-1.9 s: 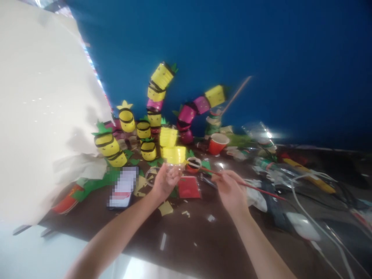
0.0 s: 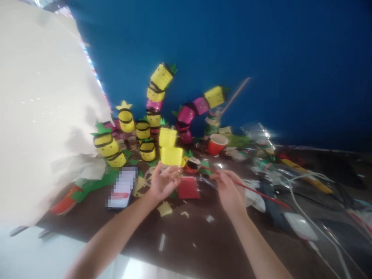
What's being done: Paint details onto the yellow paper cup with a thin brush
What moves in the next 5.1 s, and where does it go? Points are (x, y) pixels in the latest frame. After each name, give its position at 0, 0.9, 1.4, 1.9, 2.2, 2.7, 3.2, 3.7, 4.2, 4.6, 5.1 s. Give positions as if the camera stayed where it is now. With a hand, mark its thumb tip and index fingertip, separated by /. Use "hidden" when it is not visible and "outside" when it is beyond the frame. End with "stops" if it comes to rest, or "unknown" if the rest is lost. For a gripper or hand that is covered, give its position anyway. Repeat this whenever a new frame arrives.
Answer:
thin red paintbrush: (235, 184) (235, 182) (232, 186) (236, 186) (235, 185) (238, 185) (238, 191) (242, 189) (241, 195) (243, 199) (246, 197)
left hand: (162, 161)/(176, 163) (161, 161)/(172, 164) (167, 163)/(170, 165) (165, 163)/(169, 163) (164, 161)/(173, 163) (164, 161)/(170, 164) (172, 165)/(169, 164) (172, 165)/(167, 163) (174, 168)/(167, 163) (173, 167)/(166, 162) (171, 164)/(168, 162)
right hand: (220, 172)/(218, 174) (219, 173)/(217, 174) (215, 176)/(212, 178) (220, 176)/(217, 177) (218, 175)/(215, 175) (222, 175)/(219, 177) (212, 178)/(208, 179) (219, 176)/(215, 177) (213, 179)/(209, 179) (216, 181)/(211, 182) (220, 179)/(215, 179)

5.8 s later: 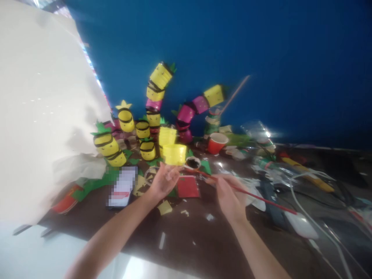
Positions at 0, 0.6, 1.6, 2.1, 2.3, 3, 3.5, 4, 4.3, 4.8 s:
thin red paintbrush: (238, 189) (243, 189) (244, 191) (244, 190) (239, 189) (227, 183) stops
left hand: (162, 160)/(169, 165) (159, 161)/(172, 163) (159, 161)/(170, 163) (159, 160)/(171, 161) (160, 161)/(172, 161) (169, 165)/(167, 169) stops

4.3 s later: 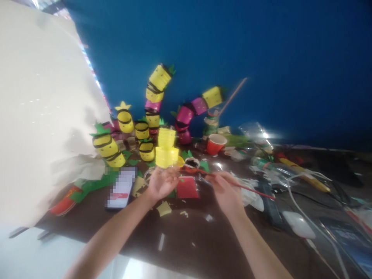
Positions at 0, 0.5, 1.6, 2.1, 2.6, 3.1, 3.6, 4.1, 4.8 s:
thin red paintbrush: (226, 181) (225, 183) (226, 182) (228, 181) (227, 183) (226, 184) (226, 181) (235, 182) (241, 184)
left hand: (166, 165)/(174, 163) (166, 166)/(174, 167) (165, 163)/(172, 163) (164, 164)/(171, 164) (164, 164)/(174, 163) (165, 164)/(171, 165) (165, 166)/(172, 165) (167, 167)/(179, 166) (160, 159)/(174, 157)
right hand: (217, 175)/(215, 174) (212, 176)/(211, 175) (215, 173)/(213, 175) (217, 174)/(216, 175) (216, 175)/(214, 176) (214, 174)/(212, 176) (216, 174)/(215, 175) (221, 170)/(219, 172) (224, 169)/(222, 171)

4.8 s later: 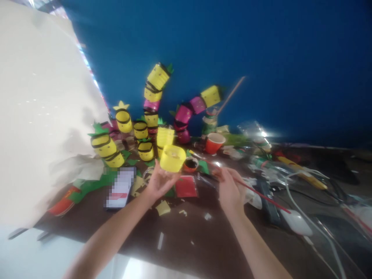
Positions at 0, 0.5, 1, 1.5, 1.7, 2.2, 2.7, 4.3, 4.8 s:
yellow painted cup: (173, 160) (160, 155) (161, 156) (161, 156) (161, 157) (162, 156) (165, 156) (170, 156) (169, 156)
thin red paintbrush: (239, 182) (227, 180) (203, 157) (194, 149) (193, 149) (192, 140) (223, 151) (229, 178) (232, 179)
left hand: (159, 158)/(172, 156) (148, 157)/(167, 155) (146, 157)/(163, 152) (147, 157)/(162, 151) (146, 157)/(163, 151) (146, 158)/(162, 152) (150, 157)/(165, 153) (160, 159)/(171, 162) (161, 158)/(170, 161)
right hand: (223, 168)/(220, 170) (208, 168)/(205, 171) (188, 155)/(189, 161) (183, 151)/(184, 157) (182, 151)/(184, 158) (180, 145)/(184, 154) (209, 145)/(206, 156) (216, 172)/(214, 173) (217, 172)/(214, 172)

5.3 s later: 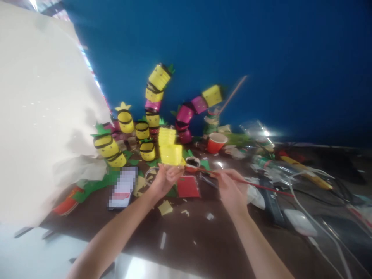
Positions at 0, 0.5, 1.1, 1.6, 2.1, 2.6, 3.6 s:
thin red paintbrush: (235, 179) (236, 179) (237, 182) (238, 184) (234, 181) (233, 179) (255, 184)

